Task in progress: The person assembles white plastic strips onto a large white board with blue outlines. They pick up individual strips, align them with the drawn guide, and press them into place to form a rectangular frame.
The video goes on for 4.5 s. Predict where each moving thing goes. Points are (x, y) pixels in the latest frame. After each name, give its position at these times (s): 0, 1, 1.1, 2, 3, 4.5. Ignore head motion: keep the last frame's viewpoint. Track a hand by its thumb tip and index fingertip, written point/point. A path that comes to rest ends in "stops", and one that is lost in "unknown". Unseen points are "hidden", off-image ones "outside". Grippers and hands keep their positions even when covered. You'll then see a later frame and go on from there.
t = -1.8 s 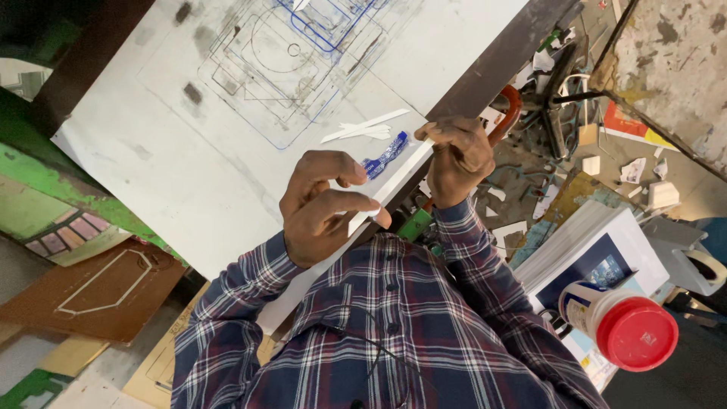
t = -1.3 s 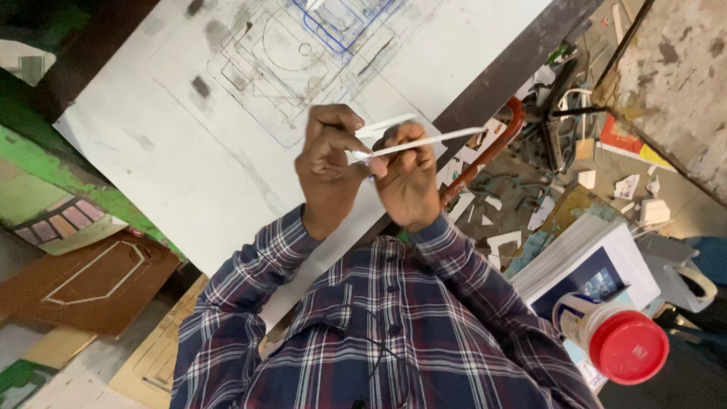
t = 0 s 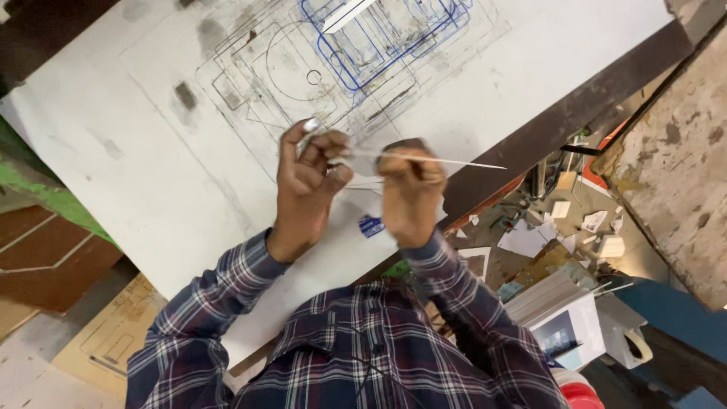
long white plastic strip: (423, 159) (394, 18) (398, 16) (403, 20) (372, 48) (367, 52)
left hand: (351, 175)/(316, 124) (404, 22)/outside (410, 20)/outside (419, 16)/outside (352, 79)/outside (348, 87)/outside
right hand: (392, 157)/(394, 157) outside outside (444, 21)/(455, 3) (438, 35)/(448, 16) (439, 38)/(448, 14)

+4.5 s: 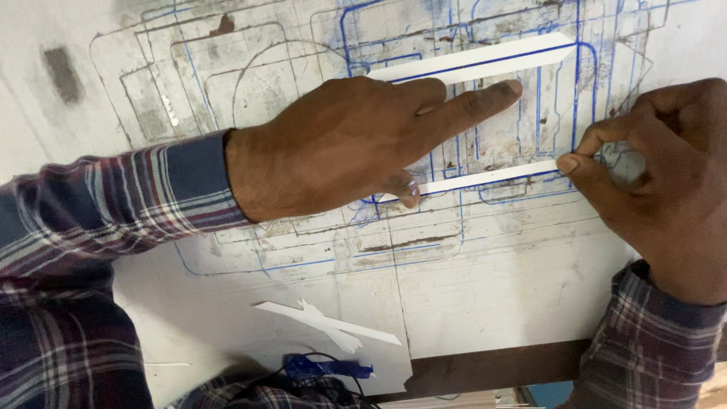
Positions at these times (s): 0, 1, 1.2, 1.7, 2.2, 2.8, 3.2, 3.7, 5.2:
long white plastic strip: (471, 181) (506, 183) (507, 188) (501, 185) (497, 189) (504, 200) stops
long white plastic strip: (327, 323) (327, 323) (327, 323) (327, 323) (327, 323) (327, 323) (327, 323) (402, 315) outside
left hand: (413, 198)/(508, 90) (408, 199)/(521, 119) (433, 203)/(540, 105) (427, 191)/(524, 87) (432, 190)/(526, 94) (423, 213)/(513, 94) (421, 202)/(465, 125) (285, 325)/(285, 257) outside
right hand: (567, 169)/(603, 150) (568, 174)/(606, 162) (570, 170)/(607, 163) (567, 169)/(601, 167) (567, 175)/(598, 165) (617, 134)/(633, 134) (564, 167)/(590, 157) (470, 312)/(460, 305) outside

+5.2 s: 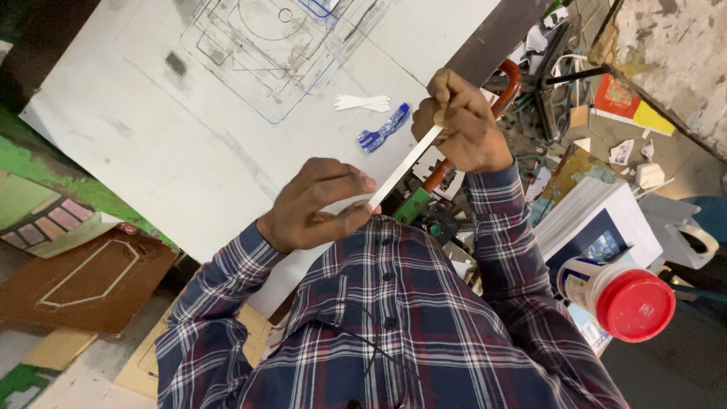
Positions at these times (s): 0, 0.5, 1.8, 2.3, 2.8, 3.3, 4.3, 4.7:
long white plastic strip: (406, 167) (415, 125) (383, 142) (368, 103) (356, 69) outside outside outside
left hand: (373, 209)/(365, 212) (368, 161)/(349, 147) (330, 180)/(325, 175) (269, 167)/(246, 129) (296, 133)/(287, 90) (293, 59)/(276, 24) (307, 58)/(301, 25) (306, 58)/(300, 22)
right hand: (440, 118)/(449, 108) (400, 134)/(379, 132) (378, 127)/(376, 113) (353, 112)/(348, 101) (356, 91)/(342, 49) outside outside (355, 2)/outside

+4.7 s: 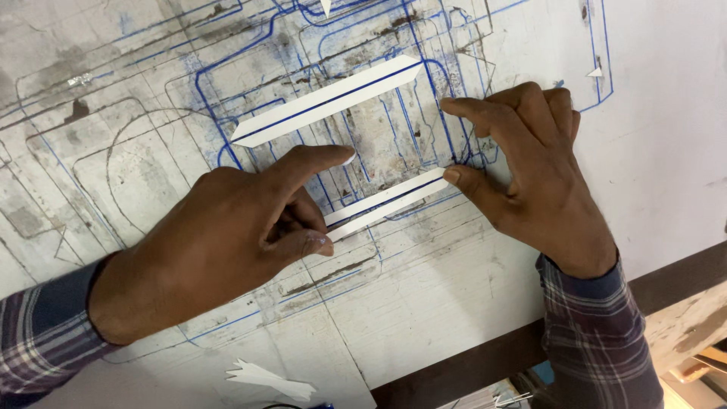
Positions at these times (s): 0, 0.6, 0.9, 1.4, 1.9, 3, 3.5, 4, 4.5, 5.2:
long white plastic strip: (384, 210) (367, 210) (355, 216) (326, 225) (350, 222) hidden hidden hidden hidden hidden
left hand: (326, 245)/(346, 154) (325, 235)/(330, 145) (321, 235)/(329, 149) (285, 253)/(325, 140) (300, 256)/(329, 124) outside/(243, 328) outside/(126, 404) outside outside outside
right hand: (443, 177)/(448, 110) (443, 178)/(447, 116) (443, 182)/(444, 120) (443, 184)/(447, 120) (445, 173)/(443, 118) (432, 274)/(430, 269) outside outside outside outside

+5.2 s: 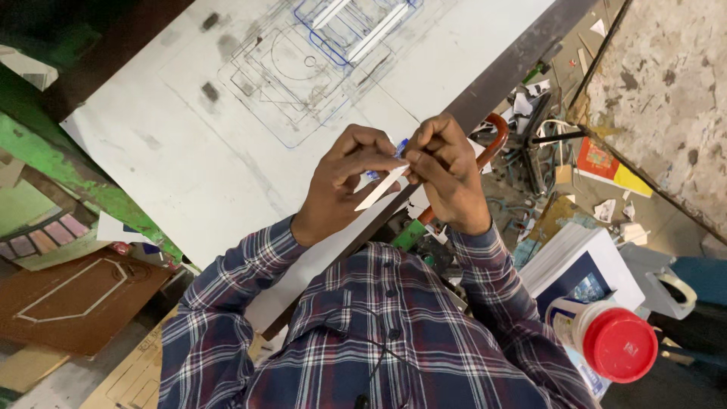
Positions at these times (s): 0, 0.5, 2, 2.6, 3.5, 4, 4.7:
short white plastic strip: (381, 189) (392, 186) (389, 169) (378, 169) (321, 113) (330, 116) (332, 117)
left hand: (394, 186)/(403, 168) (391, 184)/(400, 179) (403, 182)/(392, 162) (374, 169)/(369, 162) (305, 93)/(284, 71) (317, 98)/(294, 72) (320, 96)/(292, 58)
right hand: (413, 154)/(423, 143) (413, 147)/(433, 140) (396, 168)/(402, 158) (381, 154)/(380, 146) (361, 123)/(356, 107) (359, 124)/(346, 109) (363, 129)/(341, 118)

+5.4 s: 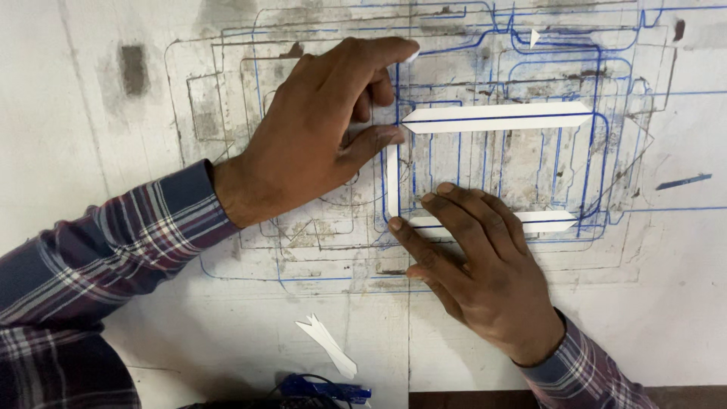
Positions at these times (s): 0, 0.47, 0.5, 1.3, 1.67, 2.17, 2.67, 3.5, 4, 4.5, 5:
short white plastic strip: (393, 176) (393, 174) (393, 176) (405, 185) (405, 185) (405, 185) (405, 185) (405, 185) (405, 185) hidden hidden
short white plastic strip: hidden hidden hidden hidden hidden hidden hidden (372, 356) outside outside outside
blue plastic wrapper: (326, 390) (326, 390) (326, 390) (326, 390) (326, 390) (326, 390) (326, 390) (326, 390) outside hidden hidden
left hand: (407, 143)/(404, 58) (400, 131)/(401, 58) (399, 130)/(401, 57) (396, 205)/(437, 113) (395, 207)/(439, 109) (392, 176)/(423, 96) (356, 130)/(390, 94) (411, 137)/(389, 126) (321, 371)/(342, 345) outside outside
right hand: (404, 275)/(393, 226) (405, 275)/(393, 227) (406, 276)/(393, 228) (402, 278)/(395, 227) (404, 276)/(393, 229) (404, 277)/(391, 229) (385, 307)/(397, 235) (374, 395)/(402, 380) outside outside outside

